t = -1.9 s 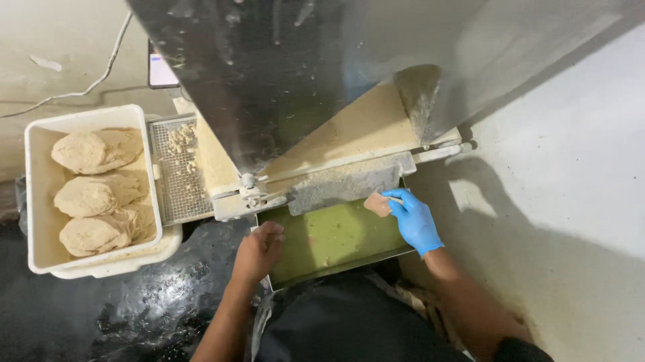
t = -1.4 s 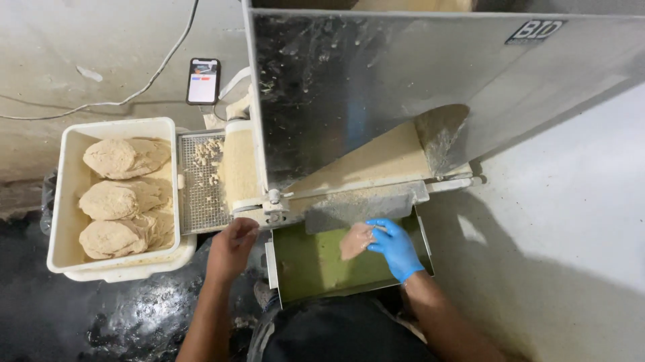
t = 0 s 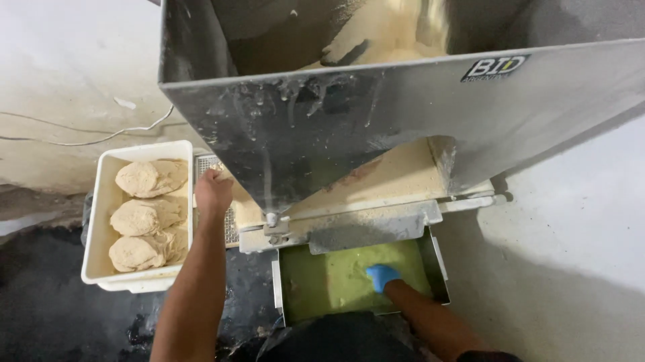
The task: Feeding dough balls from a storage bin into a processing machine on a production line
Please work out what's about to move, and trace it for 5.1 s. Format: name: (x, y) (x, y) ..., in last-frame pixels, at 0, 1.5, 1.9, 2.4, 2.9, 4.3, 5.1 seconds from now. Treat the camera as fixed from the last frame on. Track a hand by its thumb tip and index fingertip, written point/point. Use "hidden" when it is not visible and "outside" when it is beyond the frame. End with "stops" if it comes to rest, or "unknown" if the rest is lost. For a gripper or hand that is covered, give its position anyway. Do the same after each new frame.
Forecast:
breaded chicken cutlet: (228, 183) (184, 168) (104, 192) (137, 215) stops
chicken cutlet: (358, 173) hidden hidden hidden (240, 197) (238, 264) (344, 172)
chicken cutlet: hidden (371, 273) (348, 272) (350, 284) (362, 280) (377, 293) (404, 276)
left hand: (233, 182)/(224, 179) (148, 153)/(144, 150) (88, 184)/(82, 177) (210, 195)/(196, 186) (236, 191)/(232, 193) (218, 259)/(218, 256) (315, 201)/(324, 188)
right hand: (369, 276)/(366, 273) (380, 275)/(366, 268) (367, 265)/(368, 264) (368, 278)/(374, 277) (376, 278)/(380, 276) (376, 306)/(381, 303) (393, 274)/(397, 281)

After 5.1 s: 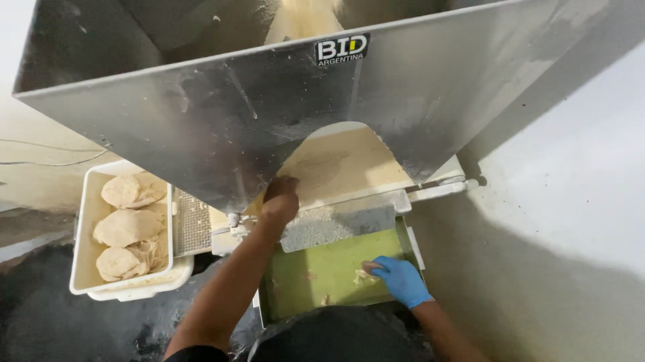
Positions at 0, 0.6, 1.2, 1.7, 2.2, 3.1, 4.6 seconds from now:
chicken cutlet: (314, 171) hidden hidden (218, 183) (223, 187) (201, 182) (114, 226)
chicken cutlet: (369, 269) (351, 248) (305, 273) (319, 171) (287, 182) (287, 182) hidden
left hand: (287, 202)/(297, 188) (269, 275)/(269, 261) (248, 273)/(250, 256) (230, 195)/(225, 190) (229, 191)/(218, 192) (202, 178)/(195, 173) (214, 191)/(210, 189)
right hand: (371, 269)/(376, 276) (392, 243)/(394, 237) (355, 249)/(357, 239) (372, 148)/(379, 142) (325, 281)/(326, 268) (362, 289)/(364, 288) (368, 299)/(374, 285)

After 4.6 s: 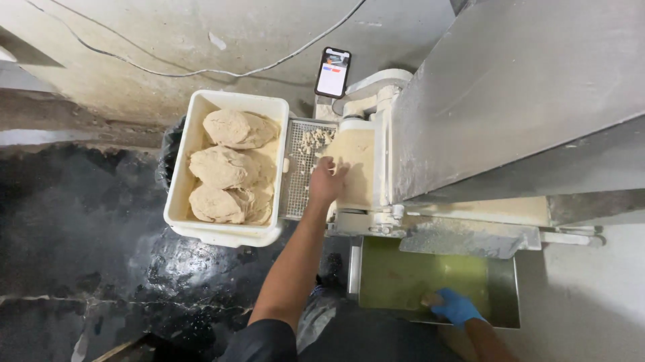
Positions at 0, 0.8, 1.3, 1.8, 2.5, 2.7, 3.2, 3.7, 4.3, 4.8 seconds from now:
chicken cutlet: hidden (350, 154) (363, 158) (367, 141) (381, 255) (411, 289) (474, 170) (463, 177) hidden hidden
chicken cutlet: (431, 300) (449, 315) (477, 317) (482, 328) (481, 318) (482, 314) (520, 323) (555, 298) (533, 287) (505, 275)
left hand: (344, 164)/(329, 159) (339, 142)/(337, 139) (347, 122)/(346, 122) (333, 98)/(340, 98) (351, 223)/(347, 226) (390, 259)/(393, 267) (472, 180)/(481, 171) (424, 214)/(430, 202) (379, 271)/(377, 261) (344, 206)/(340, 202)
right hand: (432, 309)/(437, 298) (422, 302)/(430, 298) (441, 285)/(439, 264) (428, 290)/(428, 282) (432, 301)/(433, 297) (435, 299)/(426, 289) (443, 303)/(441, 298) (464, 276)/(466, 269) (462, 280)/(464, 274) (459, 262)/(463, 264)

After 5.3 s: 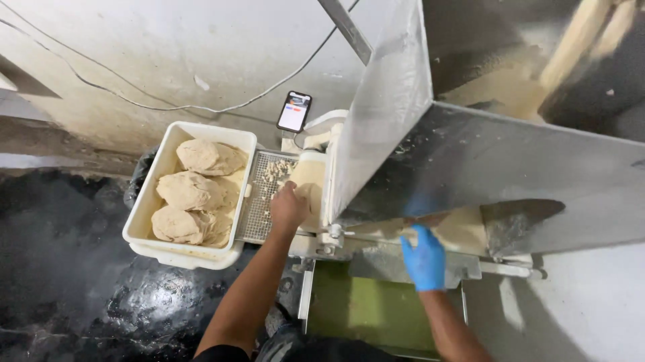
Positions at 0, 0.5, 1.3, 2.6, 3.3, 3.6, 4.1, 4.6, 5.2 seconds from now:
chicken cutlet: (304, 197) (300, 192) (304, 180) (230, 144) (190, 185) (183, 184) stops
chicken cutlet: (425, 220) (395, 231) (395, 231) hidden hidden hidden (279, 198) (276, 159) (279, 243)
chicken cutlet: hidden hidden (349, 308) (369, 304) (352, 292) (348, 291) (352, 302) (376, 304) (392, 309)
left hand: (303, 197)/(296, 188) (302, 193)/(291, 196) (294, 174)/(296, 170) (213, 123)/(222, 121) (158, 177)/(161, 174) (268, 185)/(263, 193) (284, 195)/(275, 186) (256, 157)/(259, 146) (272, 237)/(263, 224)
right hand: (405, 240)/(417, 231) (351, 325)/(356, 293) (351, 310)/(351, 306) (366, 311)/(373, 312) (359, 303)/(363, 305) (347, 309)/(357, 296) (359, 310)/(364, 304) (379, 312)/(384, 296) (382, 320)/(384, 309)

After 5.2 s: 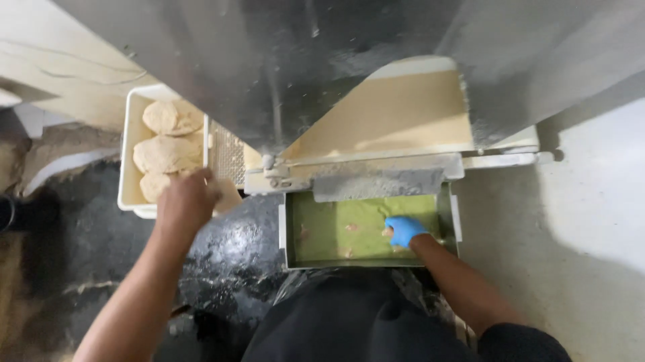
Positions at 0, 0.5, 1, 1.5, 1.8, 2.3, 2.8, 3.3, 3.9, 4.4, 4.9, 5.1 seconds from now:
chicken cutlet: (224, 196) (356, 130) (352, 116) hidden hidden hidden (256, 116) (264, 123) (246, 108) (169, 131) (174, 182) (175, 182)
chicken cutlet: (388, 232) (412, 252) (408, 252) (394, 225) (377, 218) (356, 235) (336, 167) (329, 129) (329, 129) hidden hidden hidden
left hand: (222, 191)/(215, 179) (352, 141)/(347, 142) (328, 171)/(340, 156) (296, 221)/(295, 216) (281, 203)/(280, 194) (237, 153)/(231, 143) (270, 121)/(258, 114) (269, 127)/(262, 125) (236, 103)/(241, 96) (166, 122)/(165, 113) (158, 183)/(161, 181) (165, 170)/(147, 161)
right hand: (388, 242)/(390, 232) (399, 246)/(416, 252) (410, 254)/(422, 252) (422, 231)/(421, 221) (420, 221)/(420, 213) (385, 234)/(384, 237) (391, 160)/(398, 151) (331, 209)/(336, 197) (329, 244)/(321, 230) (333, 244)/(332, 237) (344, 237)/(352, 238) (358, 236)/(363, 230)

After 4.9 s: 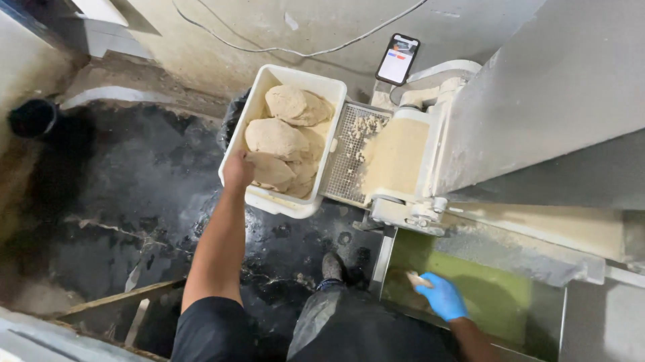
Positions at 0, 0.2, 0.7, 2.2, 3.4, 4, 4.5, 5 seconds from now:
chicken cutlet: hidden hidden (393, 159) (425, 123) (559, 207) (510, 189) hidden hidden
chicken cutlet: (417, 281) (432, 284) (460, 279) (465, 295) (458, 295) (493, 284) (541, 209) (525, 190)
left hand: (250, 164)/(251, 162) (264, 154)/(251, 139) (397, 161)/(386, 153) (393, 102)/(403, 89) (528, 203)/(547, 207) (454, 219)/(451, 195) (390, 289)/(383, 285) (358, 264)/(356, 253)
right hand: (415, 285)/(421, 289) (435, 291)/(439, 286) (468, 283)/(471, 275) (478, 299)/(477, 290) (475, 305)/(472, 299) (510, 291)/(502, 285) (570, 218)/(577, 209) (393, 271)/(391, 266)

